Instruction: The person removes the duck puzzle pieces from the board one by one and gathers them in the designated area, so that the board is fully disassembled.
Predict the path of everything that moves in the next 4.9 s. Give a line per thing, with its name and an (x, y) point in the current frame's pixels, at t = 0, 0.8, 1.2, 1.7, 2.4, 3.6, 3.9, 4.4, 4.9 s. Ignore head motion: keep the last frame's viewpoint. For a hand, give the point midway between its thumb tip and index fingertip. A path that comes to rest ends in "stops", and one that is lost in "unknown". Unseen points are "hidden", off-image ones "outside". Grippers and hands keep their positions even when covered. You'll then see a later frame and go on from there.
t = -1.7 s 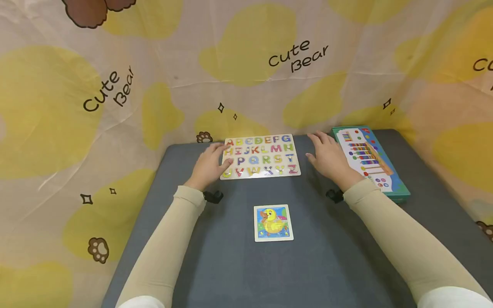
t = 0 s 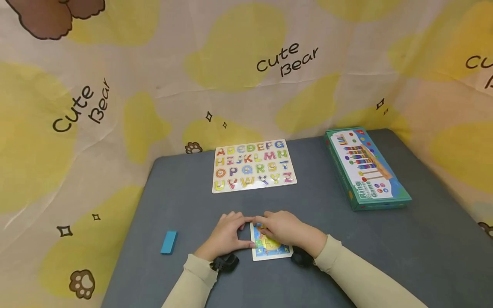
square wooden duck puzzle board: (271, 240) (271, 240) (271, 240) (271, 238) (259, 228) (255, 229) stops
blue and orange corner puzzle piece: hidden hidden (261, 224) (260, 225) (279, 205) stops
yellow and blue duck head puzzle piece: (265, 228) (265, 228) (265, 228) (265, 228) (265, 228) hidden hidden (251, 217) (252, 214)
left hand: (253, 234) (253, 231) (253, 235) (253, 238) (240, 231) (240, 224) stops
right hand: (253, 229) (254, 229) (254, 229) (256, 227) (275, 202) (242, 224) (243, 224) (244, 221) (246, 216)

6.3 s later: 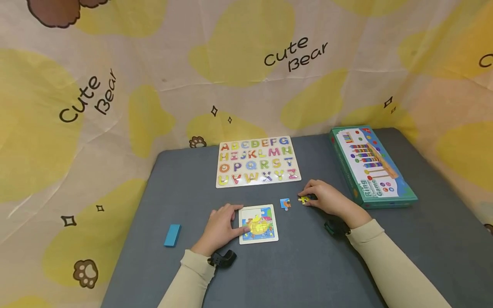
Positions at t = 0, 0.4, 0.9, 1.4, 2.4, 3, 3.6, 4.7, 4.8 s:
blue and green corner puzzle piece: (267, 213) (267, 213) (267, 213) (267, 213) (267, 213) (266, 211) (285, 190) (327, 192) (327, 192)
right hand: (299, 201) (300, 201) (278, 204) (254, 219) (256, 216) (257, 218) (276, 195) (322, 195) (322, 195)

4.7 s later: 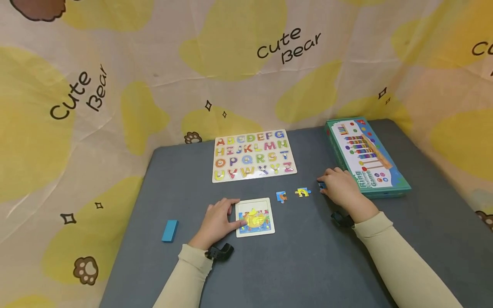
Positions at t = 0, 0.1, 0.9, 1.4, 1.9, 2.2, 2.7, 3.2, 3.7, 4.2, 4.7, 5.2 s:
blue, green and orange edge puzzle piece: (244, 216) (244, 216) (244, 216) (244, 216) (244, 216) (244, 217) (245, 215) (255, 198) (284, 208) (288, 213) stops
right hand: (317, 187) (317, 188) (249, 223) (241, 224) (238, 219) (238, 219) (241, 219) (249, 199) (280, 211) (283, 216) stops

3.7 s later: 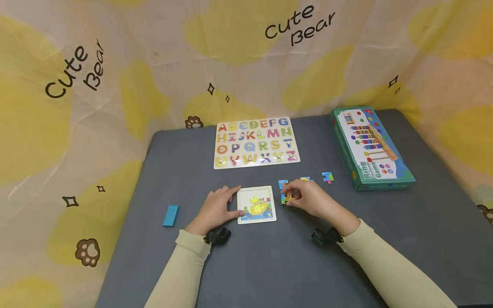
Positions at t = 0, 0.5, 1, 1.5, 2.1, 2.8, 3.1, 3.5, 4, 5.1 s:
yellow cross-shaped puzzle piece: (257, 204) (257, 204) (257, 204) (257, 204) (257, 204) (255, 203) (255, 202) (254, 202) (285, 186) (312, 201)
right hand: (282, 200) (285, 206) (285, 206) (284, 207) (257, 203) (246, 206) (247, 206) (245, 206) (278, 189) (307, 205)

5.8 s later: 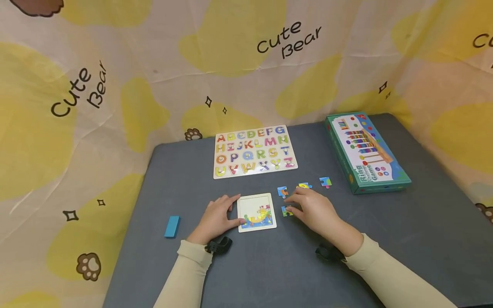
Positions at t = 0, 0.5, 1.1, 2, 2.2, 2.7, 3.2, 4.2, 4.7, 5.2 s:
right hand: (284, 209) (261, 214) (259, 215) (259, 217) (259, 216) (259, 213) stops

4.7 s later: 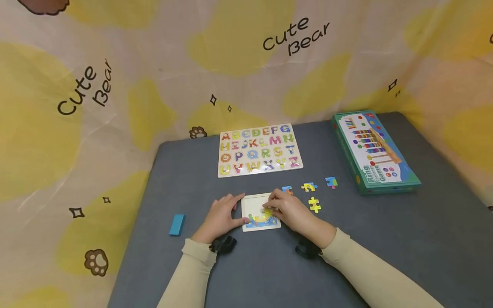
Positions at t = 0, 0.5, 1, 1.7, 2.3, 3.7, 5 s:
yellow and pink edge puzzle piece: (268, 212) (268, 212) (269, 211) (295, 190) (340, 208) (337, 202) (337, 202)
right hand: (265, 211) (265, 211) (264, 211) (293, 195) (339, 210) (330, 196) (245, 221)

